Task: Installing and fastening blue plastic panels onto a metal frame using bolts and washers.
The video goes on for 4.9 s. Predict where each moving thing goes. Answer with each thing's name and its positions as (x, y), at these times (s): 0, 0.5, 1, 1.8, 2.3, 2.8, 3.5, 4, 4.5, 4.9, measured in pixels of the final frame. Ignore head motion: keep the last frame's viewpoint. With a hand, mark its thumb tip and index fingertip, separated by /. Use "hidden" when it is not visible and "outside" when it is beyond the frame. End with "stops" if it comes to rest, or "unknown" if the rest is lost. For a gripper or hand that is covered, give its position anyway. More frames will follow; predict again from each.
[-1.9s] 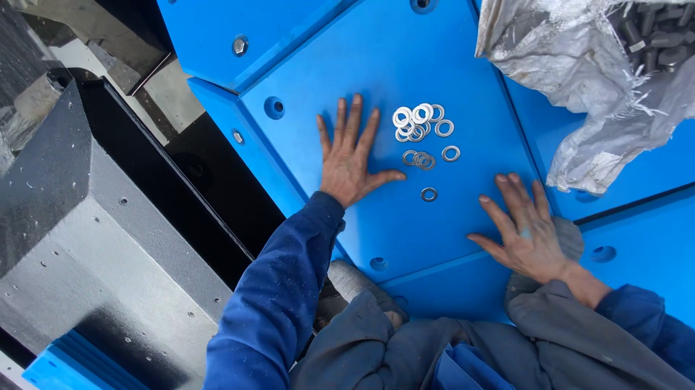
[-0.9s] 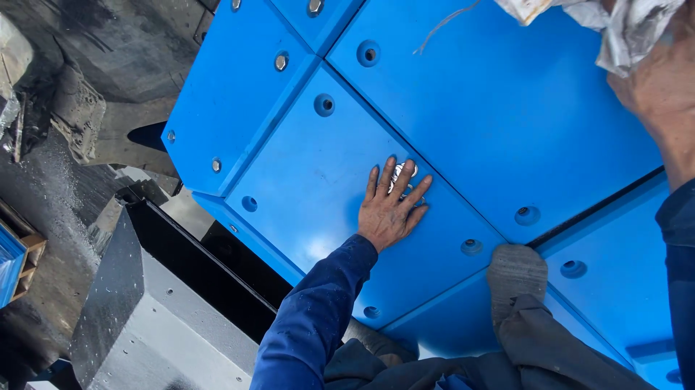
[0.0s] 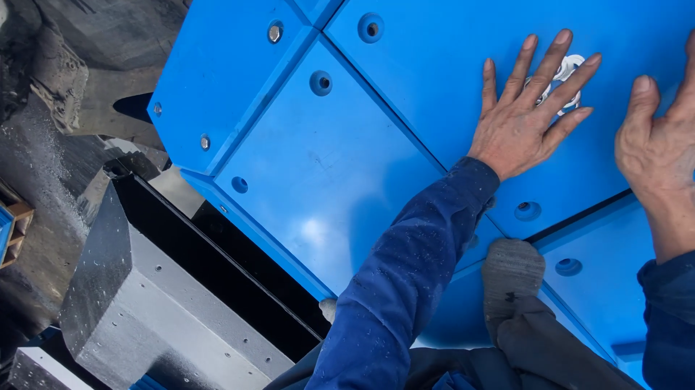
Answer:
blue rectangular plastic panel with four holes: (342, 179) (367, 173) (362, 172) (311, 225) (100, 336) (278, 297) (328, 272) (337, 234) (331, 218) (325, 233)
pile of silver washers: (563, 85) (541, 86) stops
left hand: (559, 123)/(573, 77) (236, 182)/(212, 159) (242, 182)/(221, 162) (181, 305)/(127, 278) outside outside (274, 379)/(286, 360) (309, 358)/(343, 340) (333, 339)/(337, 328) (318, 317)/(309, 308)
right hand: (641, 98)/(685, 59) (562, 113)/(564, 115) (542, 175)/(548, 148) (414, 203)/(427, 199) (228, 292)/(247, 215) outside/(160, 339) (390, 240)/(403, 212) (415, 232)/(425, 180) (418, 207)/(428, 159) (402, 238)/(400, 200)

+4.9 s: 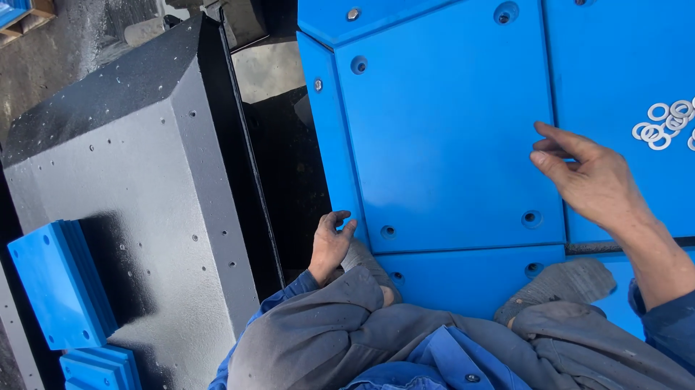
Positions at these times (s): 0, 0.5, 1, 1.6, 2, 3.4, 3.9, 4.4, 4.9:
blue rectangular plastic panel with four holes: (451, 128) (438, 130) (446, 149) (437, 140) (435, 145) (445, 169) (446, 169) (438, 151) (429, 136)
left hand: (353, 221)/(344, 212) (375, 187)/(335, 151) (387, 215)/(351, 166) (383, 230)/(353, 180) stops
right hand: (537, 154)/(548, 127) (521, 189)/(535, 158) (533, 204)/(551, 170) (533, 214)/(546, 195) (535, 215)/(546, 198) (581, 240)/(579, 227) (588, 239)/(593, 231) (537, 214)/(546, 197) (533, 213)/(544, 196)

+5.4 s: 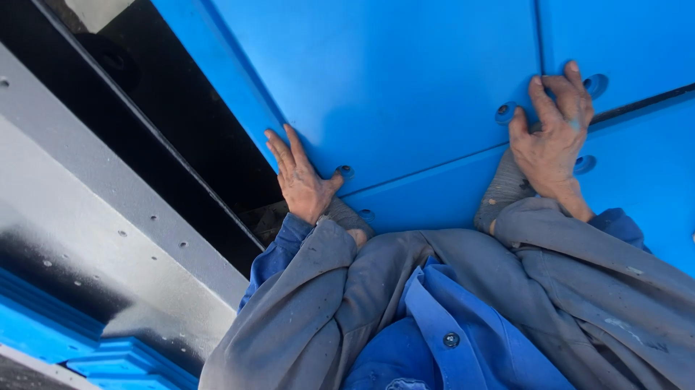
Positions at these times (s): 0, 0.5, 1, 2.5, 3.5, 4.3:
blue rectangular plastic panel with four holes: (391, 60) (407, 70) (387, 69) (383, 0) stops
left hand: (344, 175)/(286, 127) (342, 172)/(286, 126) (337, 172)/(279, 127) (336, 74)/(308, 34) (342, 62)/(312, 16) (333, 63)/(305, 20)
right hand: (526, 117)/(533, 93) (563, 111)/(571, 92) unknown

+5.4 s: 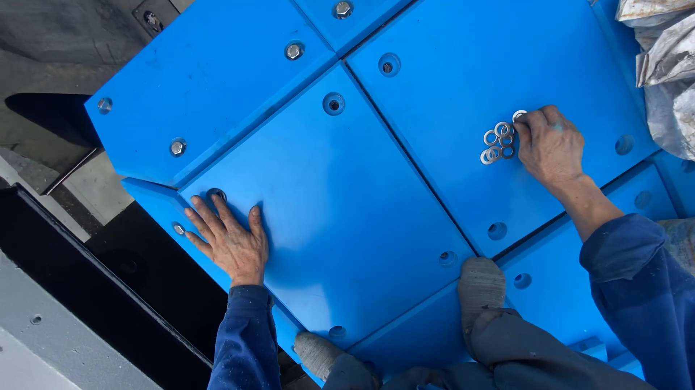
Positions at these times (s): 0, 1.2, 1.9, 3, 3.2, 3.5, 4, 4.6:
silver washer: (520, 116) (326, 105) (342, 94) hidden hidden hidden (330, 103) (335, 103)
left hand: (256, 206)/(214, 198) (246, 204)/(217, 196) (236, 212)/(212, 203) (243, 210)/(214, 202) (249, 222)/(222, 214) (249, 224)/(223, 215) (254, 224)/(228, 214) (255, 224)/(230, 215)
right hand: (519, 126)/(523, 123) (404, 121)/(399, 107) (344, 104)/(352, 98) (453, 274)/(453, 269) (448, 272)/(445, 263) (402, 205)/(400, 196) (336, 122)/(336, 108) (341, 101)/(344, 99)

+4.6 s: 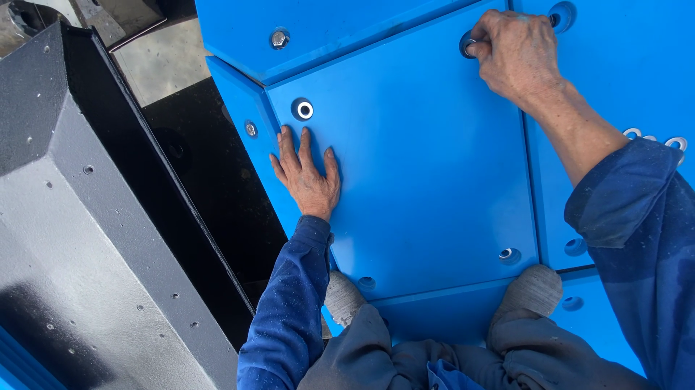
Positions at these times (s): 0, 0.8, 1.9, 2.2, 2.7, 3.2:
silver washer: hidden (622, 160) (412, 282) (368, 280) stops
left hand: (329, 151)/(307, 132) (332, 146)/(307, 126) (407, 288)/(406, 282) (368, 282)/(364, 278) (369, 286)/(368, 283) (371, 271)/(365, 254)
right hand: (476, 44)/(480, 43) (623, 187)/(638, 169) (417, 283)/(417, 281) (471, 246)/(468, 236) outside outside

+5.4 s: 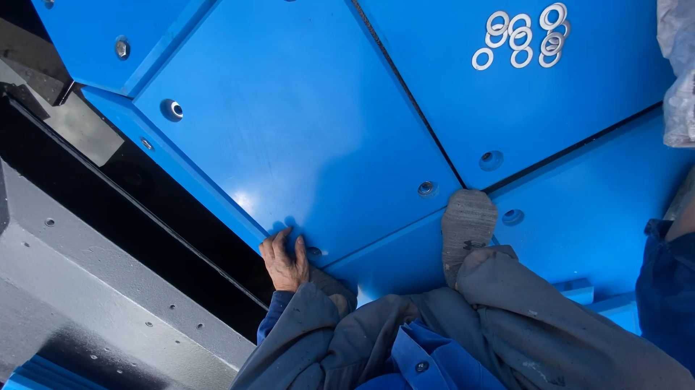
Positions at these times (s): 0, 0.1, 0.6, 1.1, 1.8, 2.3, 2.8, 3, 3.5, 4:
handful of silver hex bolts: hidden outside (518, 67) (515, 43) stops
silver hex bolt: hidden hidden hidden (572, 40) (369, 69) outside outside outside outside outside
left hand: (301, 238)/(288, 229) (301, 239)/(287, 230) (299, 242)/(287, 233) (298, 245)/(286, 236) (276, 217)/(257, 206) (270, 180)/(242, 158) stops
right hand: outside/(690, 75) outside/(694, 74) (511, 70)/(521, 52) (554, 53)/(559, 34) (364, 85)/(364, 58) outside outside outside outside outside

